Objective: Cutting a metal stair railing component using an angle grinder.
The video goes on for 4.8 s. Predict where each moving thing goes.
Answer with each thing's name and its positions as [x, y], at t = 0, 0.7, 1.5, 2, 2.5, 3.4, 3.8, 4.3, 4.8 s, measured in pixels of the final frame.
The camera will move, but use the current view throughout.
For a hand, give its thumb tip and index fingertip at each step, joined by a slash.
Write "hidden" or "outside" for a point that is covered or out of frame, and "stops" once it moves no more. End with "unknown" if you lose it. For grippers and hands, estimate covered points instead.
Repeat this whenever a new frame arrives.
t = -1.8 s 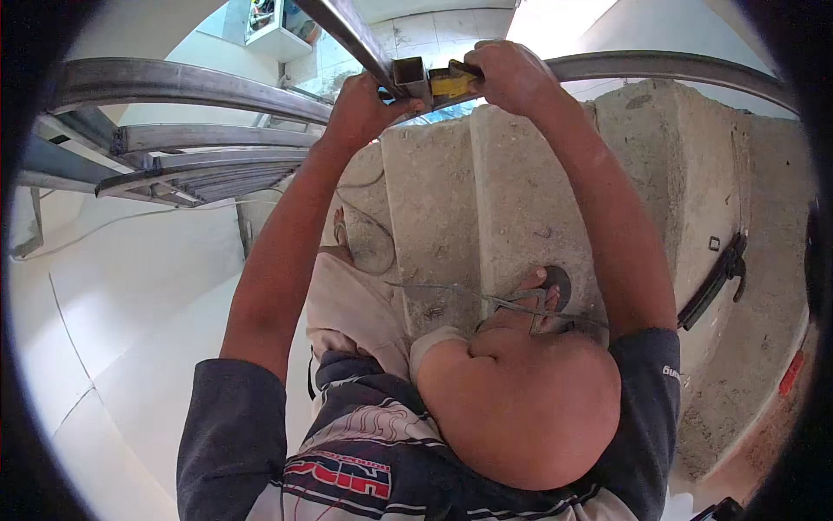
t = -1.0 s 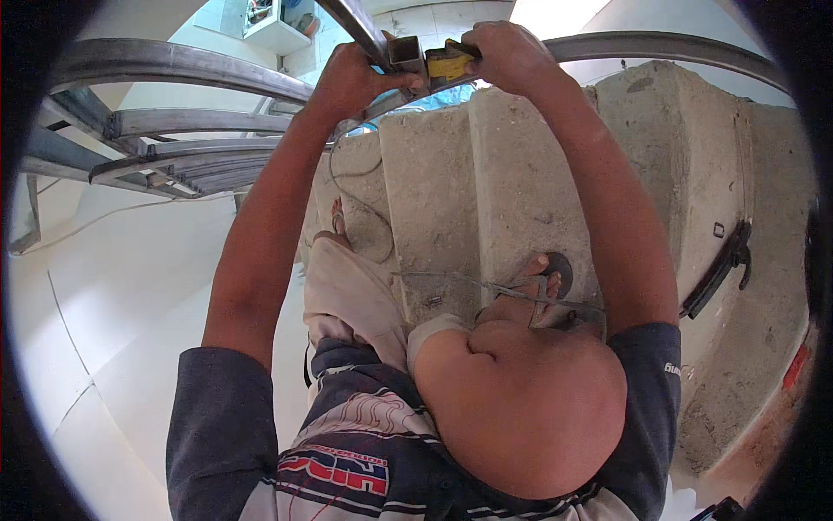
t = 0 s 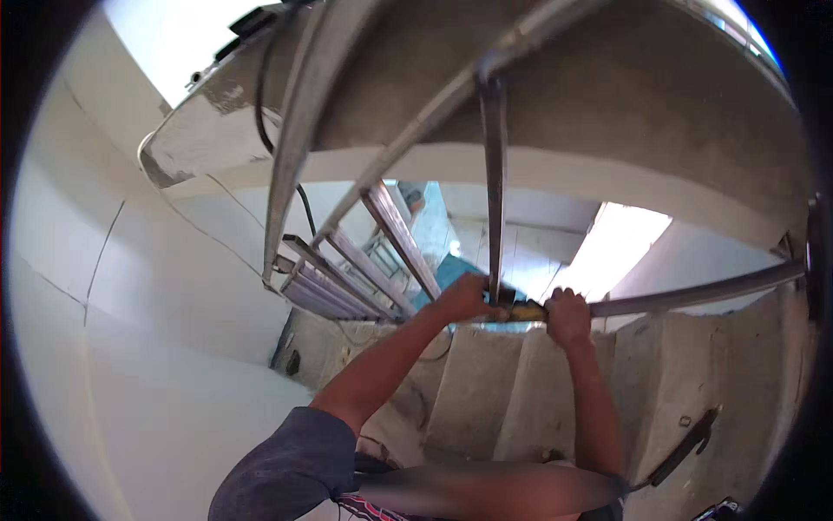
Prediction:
rectangular steel tube: hidden outside outside outside outside [685, 328] [608, 305] [586, 300] [617, 237]
left hand: [505, 314]/[503, 295] [505, 313]/[504, 291] [498, 341]/[490, 288] [403, 384]/[440, 341] [343, 349]/[402, 320] [529, 324]/[539, 303] [527, 304]/[535, 291] [543, 315]/[544, 294] [545, 310]/[540, 290]
right hand: [551, 314]/[550, 312] [540, 311]/[543, 304] [551, 319]/[563, 286] [247, 33]/[288, 8] [230, 16]/outside [766, 302]/[752, 304] [688, 246]/[670, 262] [652, 225]/[641, 235] [619, 212]/[615, 224]

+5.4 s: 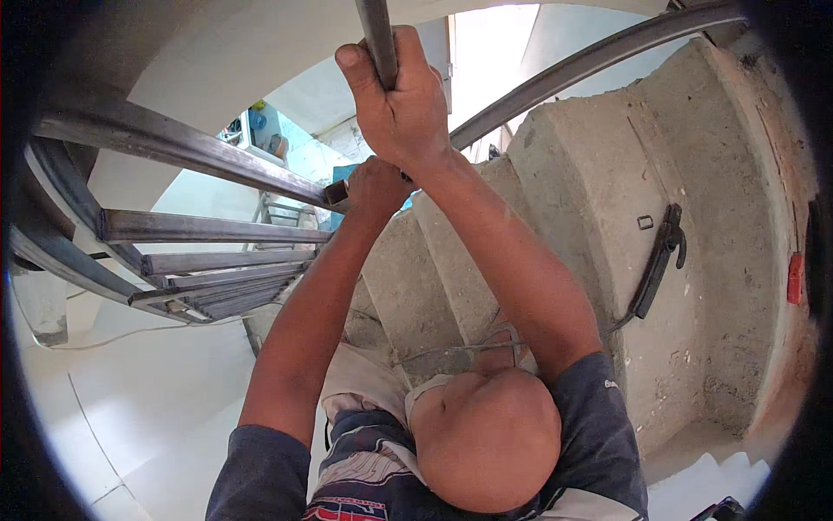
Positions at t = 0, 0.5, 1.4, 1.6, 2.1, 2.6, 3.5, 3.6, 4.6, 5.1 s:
rectangular steel tube: [380, 46] [376, 43] [322, 54] [328, 56] [266, 61] [288, 51] [278, 31] [271, 30] [207, 12] [224, 44]
left hand: [421, 175]/[403, 163] [420, 173]/[403, 166] [421, 169]/[402, 130] [420, 170]/[401, 131] [412, 177]/[391, 142] [375, 165]/[364, 143] [412, 217]/[391, 184] [410, 223]/[388, 186] unknown
right hand: [334, 60]/[372, 57] [340, 68]/[365, 68] [314, 86]/[342, 53] [324, 90]/[349, 58] [333, 105]/[343, 78] [336, 111]/[344, 79] [352, 130]/[352, 91] [351, 132]/[351, 93] [346, 136]/[346, 98] [342, 140]/[344, 99]

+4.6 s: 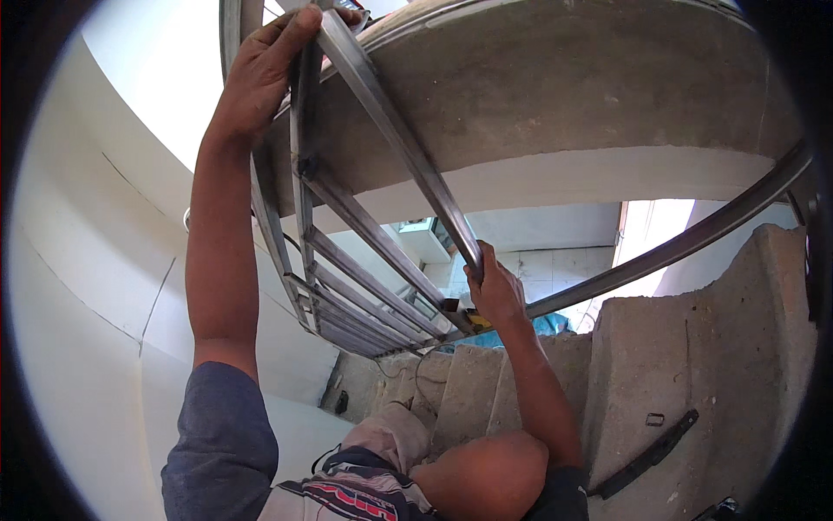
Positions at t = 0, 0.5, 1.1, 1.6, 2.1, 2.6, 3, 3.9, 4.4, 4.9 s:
rectangular steel tube: [410, 150] [424, 178] [429, 181] [423, 174] [423, 173] [430, 175] [428, 176] [418, 179] [429, 182] [442, 179]
left hand: [304, 13]/[341, 19] [275, 13]/[315, 12] [250, 22]/[296, 22] [310, 22]/[343, 20] [304, 17]/[333, 14] [311, 20]/[342, 15] [313, 19]/[334, 14] [364, 21]/[359, 25] [383, 15]/[377, 17] [400, 21]/[388, 23]
right hand: [468, 270]/[479, 245] [465, 271]/[478, 244] [492, 322]/[509, 301] [491, 319]/[507, 300] [493, 317]/[506, 302] [495, 319]/[507, 304] [494, 318]/[507, 303] [569, 319]/[580, 284] [572, 322]/[590, 275] [571, 320]/[588, 275]

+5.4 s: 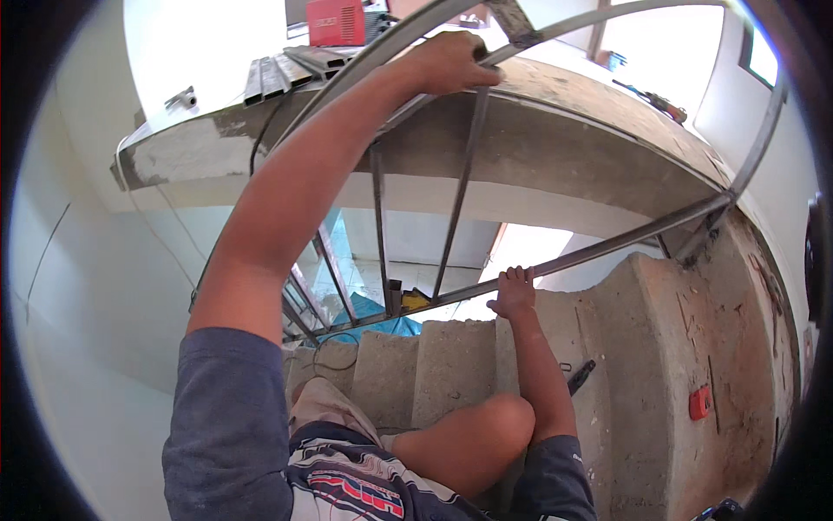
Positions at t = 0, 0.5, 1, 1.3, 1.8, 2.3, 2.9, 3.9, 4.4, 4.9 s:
rectangular steel tube: [466, 176] [456, 177] [531, 210] [516, 342] [479, 419] [461, 436] [511, 451] [481, 445] [481, 450] [482, 455]
red angle grinder: hidden hidden hidden hidden [454, 485] [445, 493] [403, 516] [402, 510] stops
left hand: [501, 81]/[476, 63] [488, 80]/[469, 59] [466, 258]/[478, 175] [476, 392]/[499, 380] [465, 433]/[452, 428] [541, 468]/[522, 455] [533, 467]/[513, 460] [479, 456]/[466, 456] [472, 464]/[463, 460] [470, 465]/[466, 460]
right hand: [489, 304]/[503, 275] [446, 257]/[467, 233] [494, 225]/[509, 226] [487, 369]/[513, 372] [416, 492]/[435, 506] [419, 492]/[438, 505] [394, 502]/outside [388, 496]/[401, 511] stops

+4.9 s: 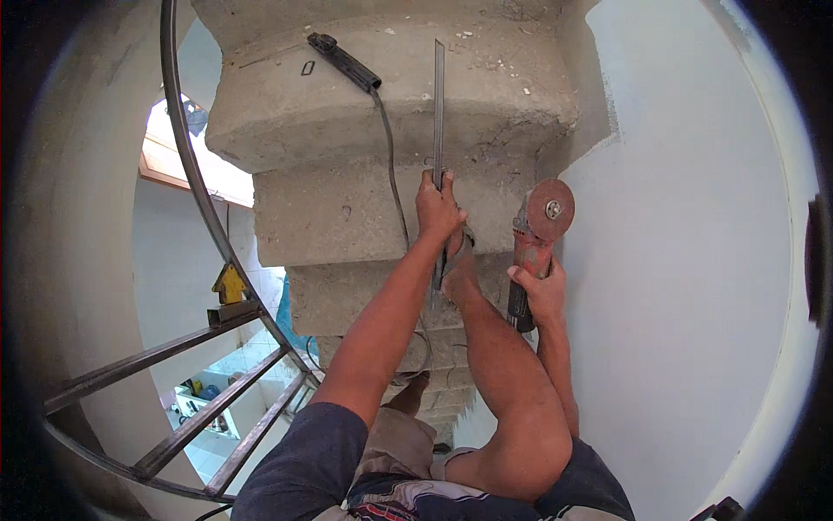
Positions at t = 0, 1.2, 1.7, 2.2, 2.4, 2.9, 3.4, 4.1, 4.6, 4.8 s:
rectangular steel tube: [439, 163] hidden hidden hidden [379, 145] [426, 159] [436, 166] [433, 175] stops
red angle grinder: [532, 250] [536, 249] [543, 249] [545, 250] [540, 248] [542, 251] [530, 248] [569, 292] [558, 239] [568, 188]
right hand: [515, 270]/[528, 255] [518, 263]/[532, 247] [524, 259]/[537, 245] [525, 262]/[539, 249] [524, 261]/[538, 246] [521, 267]/[536, 250] [509, 268]/[527, 251] [547, 294]/[565, 273] [539, 243]/[556, 233] [547, 200]/[562, 190]

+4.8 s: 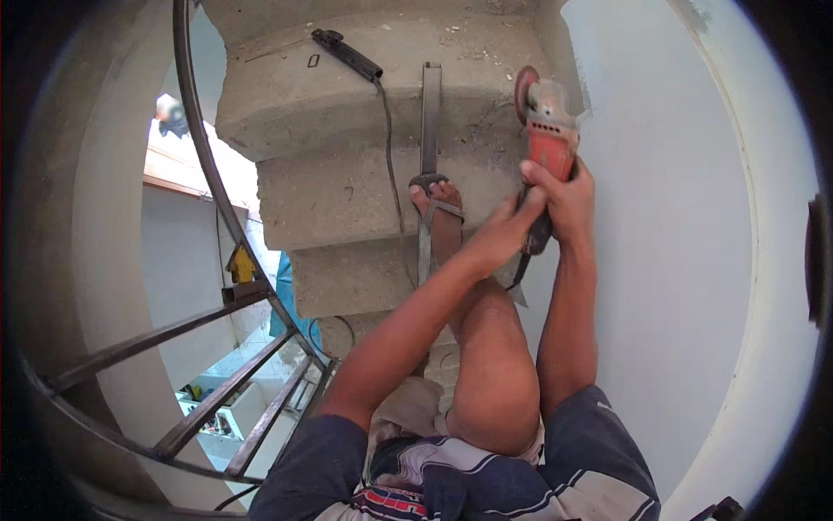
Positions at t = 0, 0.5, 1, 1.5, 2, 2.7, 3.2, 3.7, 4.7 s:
red angle grinder: [549, 154] [505, 142] [511, 135] [496, 131] [485, 123] stops
left hand: [527, 190]/[528, 202] [496, 149]/[509, 195] [501, 136]/[515, 186] [489, 133]/[505, 178] [473, 128]/[491, 153] [473, 125]/[485, 147] [472, 125]/[482, 149] [465, 129]/[488, 160] [470, 131]/[493, 162]
right hand: [533, 166]/[546, 159] [527, 136]/[512, 144] [527, 120]/[516, 131] [509, 113]/[503, 131] [479, 110]/[487, 128] [475, 109]/[481, 124] stops

